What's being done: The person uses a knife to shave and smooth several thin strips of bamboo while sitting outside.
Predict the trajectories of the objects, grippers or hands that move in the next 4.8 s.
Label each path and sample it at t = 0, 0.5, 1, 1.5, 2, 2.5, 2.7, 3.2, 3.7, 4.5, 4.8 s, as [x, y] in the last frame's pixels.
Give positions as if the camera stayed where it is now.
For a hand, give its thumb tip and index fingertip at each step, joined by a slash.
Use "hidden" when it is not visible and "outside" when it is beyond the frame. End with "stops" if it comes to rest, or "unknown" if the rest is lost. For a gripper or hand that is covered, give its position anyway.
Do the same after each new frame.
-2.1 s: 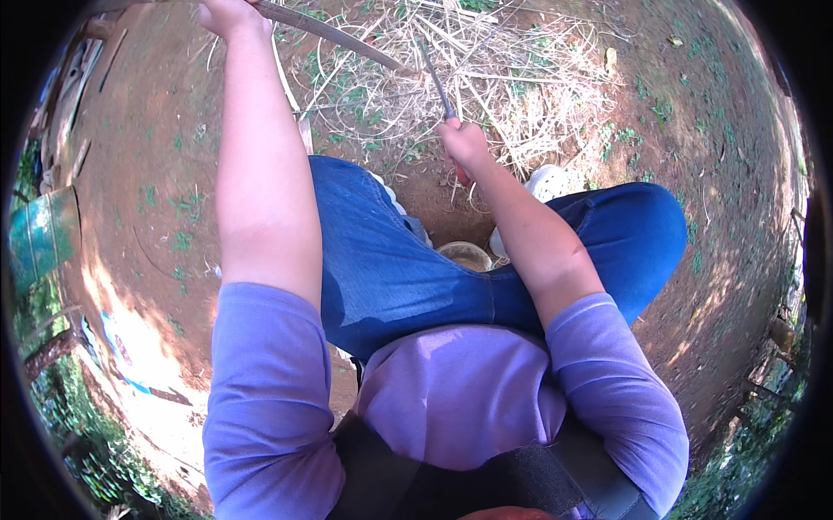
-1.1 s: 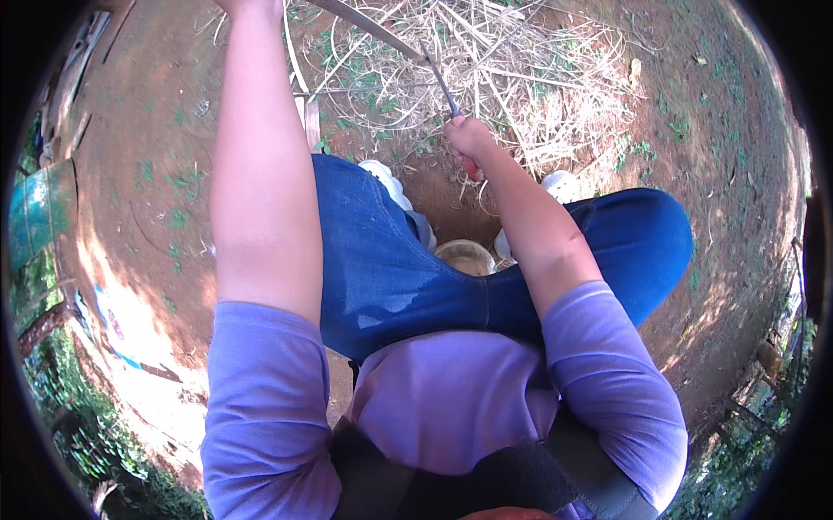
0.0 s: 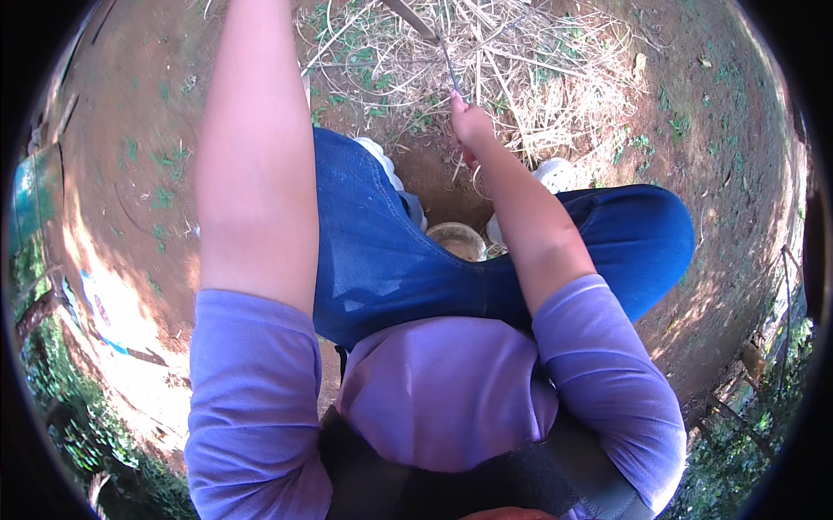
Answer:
knife with reddish wooden handle: [454, 86] [441, 68] [429, 61] [464, 83] outside [694, 23] [689, 31] hidden [745, 65] [744, 44] hidden
long bamboo strip: [401, 10] [406, 13] [378, 5] outside outside outside outside hidden hidden hidden hidden
right hand: [451, 85]/[451, 113] [448, 85]/[449, 116] [442, 71]/[436, 102] [465, 79]/[461, 108] [607, 8]/[596, 36] [670, 40]/[657, 55] [668, 51]/[657, 59] [757, 103]/[722, 71] [715, 106]/[715, 79] [738, 68]/[721, 54] unknown

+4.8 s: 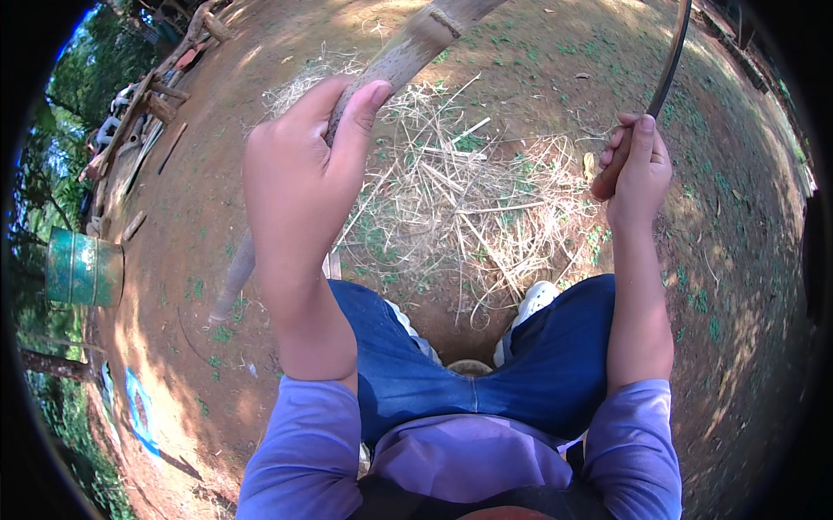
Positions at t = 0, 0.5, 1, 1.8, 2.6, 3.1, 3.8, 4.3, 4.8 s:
knife with reddish wooden handle: [659, 97] [593, 123] [556, 140] [615, 124] [597, 126] [564, 130] [447, 174] [434, 190] [423, 190]
long bamboo strip: [371, 84] [423, 89] [420, 87] [417, 88] [306, 76] [379, 122] [398, 129] stops
left hand: [384, 86]/[363, 100] [417, 98]/[392, 104] [413, 103]/[389, 108] [402, 75]/[435, 138] [346, 80]/[351, 81] [416, 114]/[390, 104] [240, 92]/[245, 44] [304, 71]/[230, 30] [325, 62]/[239, 16]
right hand: [647, 117]/[619, 120] [603, 168]/[547, 173] [578, 196]/[521, 211] [569, 154]/[571, 177] [562, 147]/[562, 181] [537, 155]/[533, 172] [466, 211]/[462, 173] [455, 213]/[444, 180] [447, 211]/[434, 179]

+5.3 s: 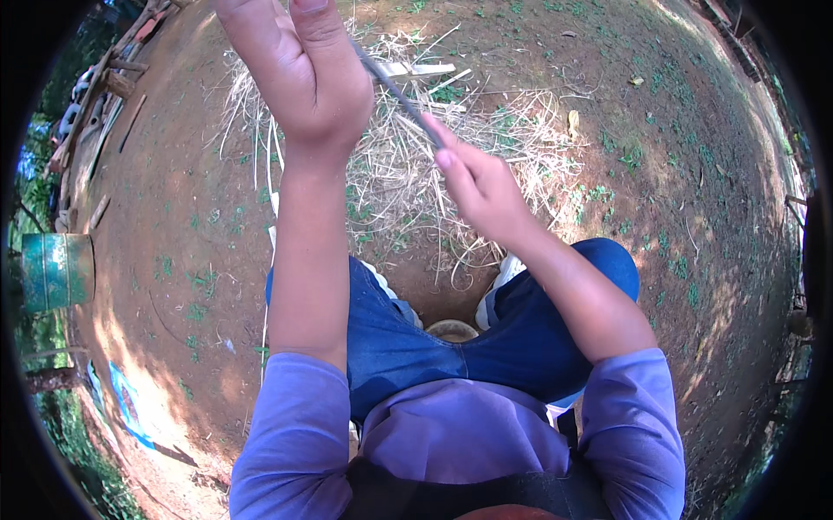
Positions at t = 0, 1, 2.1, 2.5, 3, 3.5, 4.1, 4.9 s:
knife with reddish wooden handle: [419, 120] [558, 104] [575, 97] [522, 76] [431, 88] [429, 110] [450, 142] [438, 206]
long bamboo strip: [384, 71] [437, 112] [426, 56] [277, 127] [270, 101] [315, 97] [261, 145] [311, 132]
left hand: outside [442, 138]/[421, 120] [434, 91]/[434, 76] [432, 134]/[427, 129] [455, 162]/[451, 164] [247, 57]/[329, 37] [159, 87]/[185, 103] [205, 68]/[211, 70]
right hand: [444, 158]/[429, 129] [572, 89]/[550, 109] [585, 92]/[561, 98] [511, 69]/[500, 62] [397, 130]/[424, 80] [392, 140]/[418, 95] [428, 160]/[447, 128] [431, 229]/[442, 231]

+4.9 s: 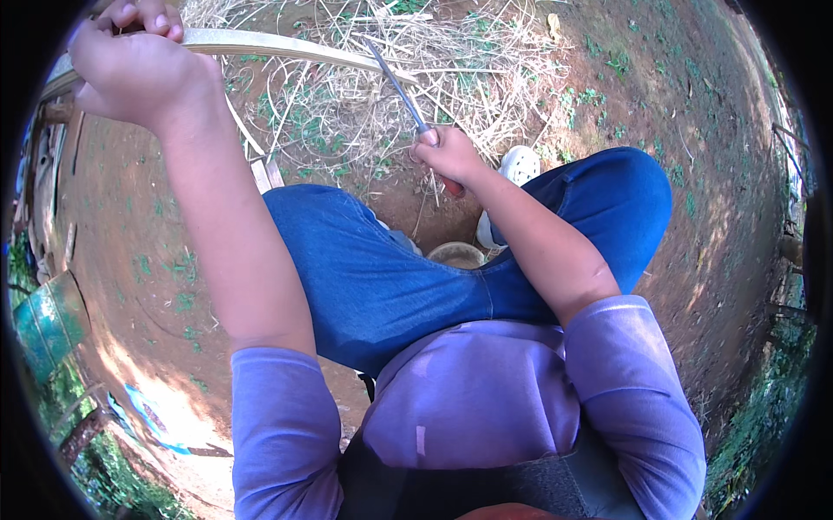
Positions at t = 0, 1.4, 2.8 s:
knife with reddish wooden handle: [418, 121] [438, 120] [431, 126]
long bamboo strip: [247, 43] [294, 27] [282, 31]
right hand: [415, 148]/[427, 148] [438, 142]/[443, 149] [422, 141]/[429, 145]

